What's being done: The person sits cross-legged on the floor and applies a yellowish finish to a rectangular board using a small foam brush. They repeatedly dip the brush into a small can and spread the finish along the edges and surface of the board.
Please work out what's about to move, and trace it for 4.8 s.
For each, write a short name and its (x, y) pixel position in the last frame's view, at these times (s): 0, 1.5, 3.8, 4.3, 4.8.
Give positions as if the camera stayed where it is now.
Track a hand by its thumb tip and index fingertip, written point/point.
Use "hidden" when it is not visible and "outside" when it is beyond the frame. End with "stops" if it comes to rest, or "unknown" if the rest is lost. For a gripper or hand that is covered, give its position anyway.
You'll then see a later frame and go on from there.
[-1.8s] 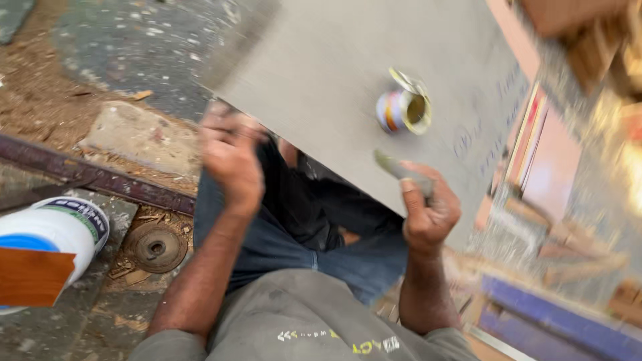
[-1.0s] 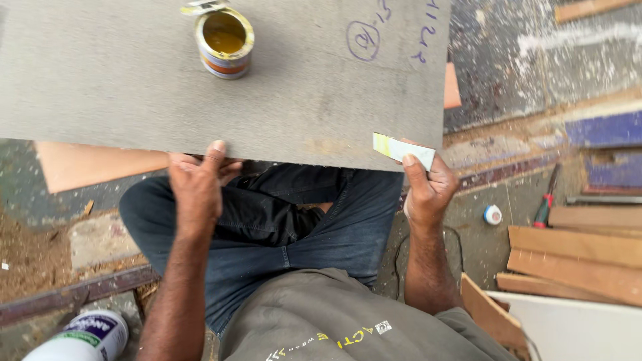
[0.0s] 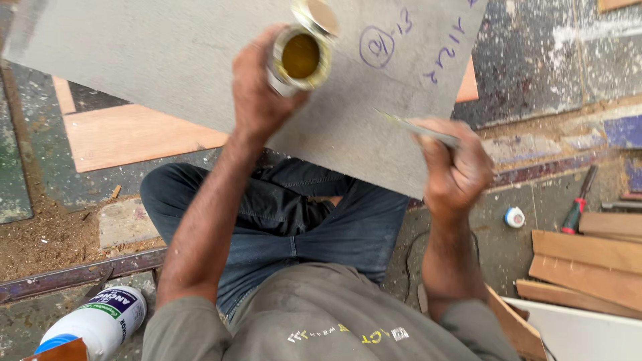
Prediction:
grey rectangular board with blue writing: (261, 65) (261, 65) (306, 88) (293, 93) (272, 94)
small open can of yellow finish: (298, 60) (337, 82) stops
small flat white applicator with yellow tip: (421, 129) (518, 81) hidden hidden hidden
left hand: (309, 80)/(275, 29) (335, 165)/(321, 161) (371, 216)/(370, 218) (338, 210)/(339, 207) (278, 215)/(273, 206)
right hand: (423, 133)/(427, 126) (530, 89)/(527, 78) unknown

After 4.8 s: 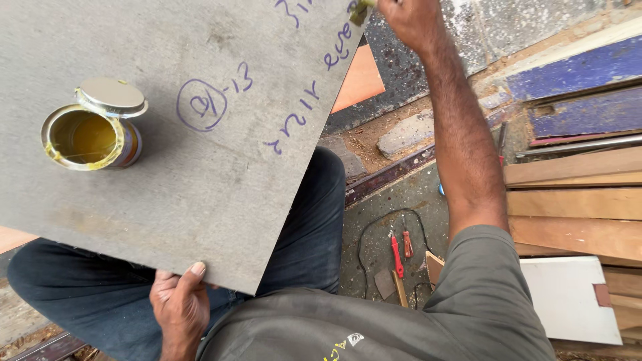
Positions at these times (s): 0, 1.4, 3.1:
grey rectangular board with blue writing: (166, 115) (155, 154) (154, 146)
left hand: (195, 268)/(189, 258) (173, 303)/(158, 286) (175, 287)/(172, 267)

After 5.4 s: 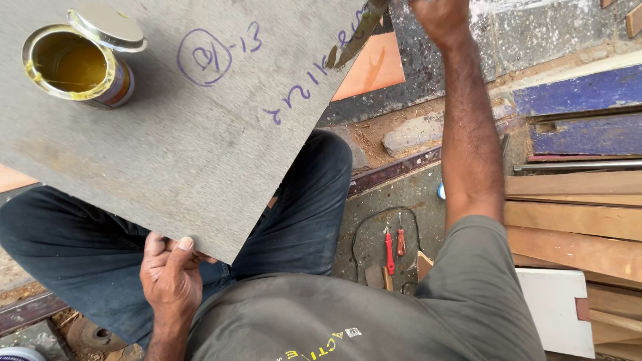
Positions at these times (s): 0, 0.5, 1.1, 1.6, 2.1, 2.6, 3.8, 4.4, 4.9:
grey rectangular board with blue writing: (171, 95) (170, 91) (172, 101) (175, 110) (181, 114) (181, 117) (186, 125) (187, 122) (179, 126)
small flat white applicator with yellow tip: hidden outside (389, 1) (371, 39) (367, 49) (364, 60) (320, 133) (369, 92) (402, 49)
left hand: (185, 242)/(184, 225) (186, 241)/(185, 224) (186, 248)/(192, 230) (188, 247)/(195, 221) (188, 246)/(196, 214) (189, 246)/(197, 214) (189, 244)/(198, 212) (192, 247)/(196, 217) (185, 245)/(191, 215)

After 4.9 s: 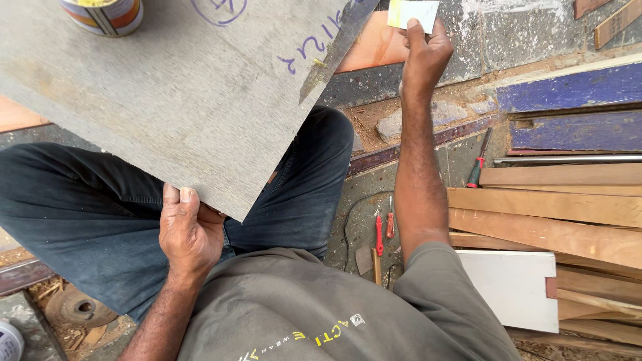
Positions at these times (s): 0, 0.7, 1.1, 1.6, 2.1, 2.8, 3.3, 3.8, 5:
grey rectangular board with blue writing: (186, 65) (182, 65) (191, 78) (192, 81) (194, 77) (201, 77) (201, 30) (201, 30) (207, 98)
small open can of yellow finish: (102, 12) (102, 12) hidden hidden hidden hidden outside outside hidden
small flat white applicator with yellow tip: (412, 15) (383, 22) (310, 109) (286, 145) (295, 155) (275, 129) (211, 39) outside (315, 101)
left hand: (188, 192)/(193, 164) (188, 190)/(194, 163) (191, 189)/(198, 160) (191, 187)/(201, 158) (192, 187)/(205, 163) (188, 186)/(184, 161) (152, 12)/outside outside (193, 183)/(213, 164)
right hand: (416, 22)/(417, 14) (388, 30)/(391, 16) (317, 110)/(311, 98) (298, 143)/(294, 128) (307, 152)/(299, 141) (283, 134)/(283, 117) unknown

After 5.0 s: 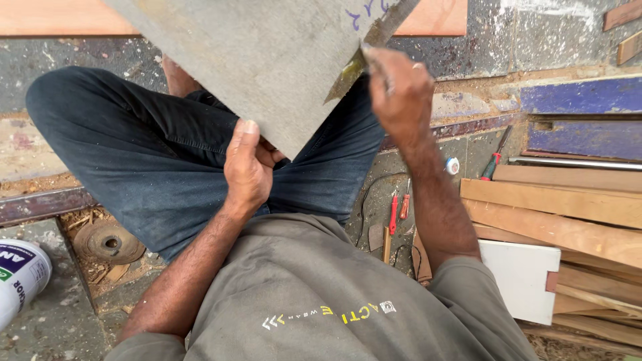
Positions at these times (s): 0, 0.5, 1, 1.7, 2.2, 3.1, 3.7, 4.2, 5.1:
grey rectangular board with blue writing: (271, 45) (281, 53) (282, 57) (289, 58) (287, 58) (283, 56) (284, 37) (281, 44) (281, 51)
small flat white applicator with yellow tip: (373, 59) (341, 100) (362, 75) (281, 180) (300, 166) (308, 131) (355, 79) (352, 100) (411, 71)
right hand: (375, 68)/(370, 51) (338, 111)/(337, 101) (360, 79)/(358, 63) (298, 183)/(288, 167) (316, 166)/(311, 153) (318, 147)/(312, 131) (370, 79)/(366, 66) (354, 113)/(353, 103) (412, 86)/(414, 70)

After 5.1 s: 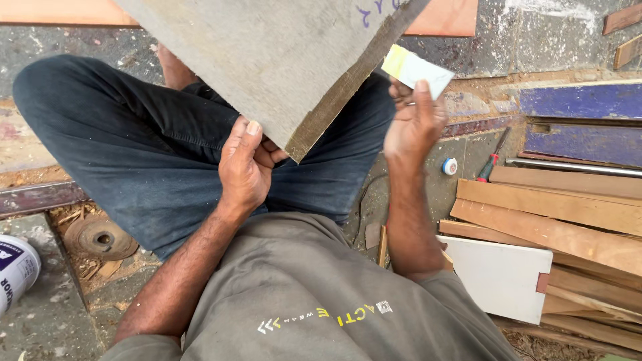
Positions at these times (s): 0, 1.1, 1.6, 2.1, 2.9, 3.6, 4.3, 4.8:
grey rectangular board with blue writing: (281, 45) (271, 32) outside outside outside (242, 51) (233, 55) (236, 53)
small flat white applicator with yellow tip: (416, 71) (444, 19) outside outside outside (402, 66) (418, 55) (418, 53)
left hand: (251, 124)/(270, 115) (252, 128)/(270, 120) (255, 123)/(272, 116) (258, 120)/(276, 121) (254, 124)/(267, 114) (186, 170)/(185, 138) (183, 174)/(193, 144) (186, 175)/(196, 150)
right hand: (417, 88)/(420, 70) (446, 24)/(445, 8) outside outside outside (419, 89)/(407, 74) (412, 53)/(410, 45) (418, 57)/(420, 46)

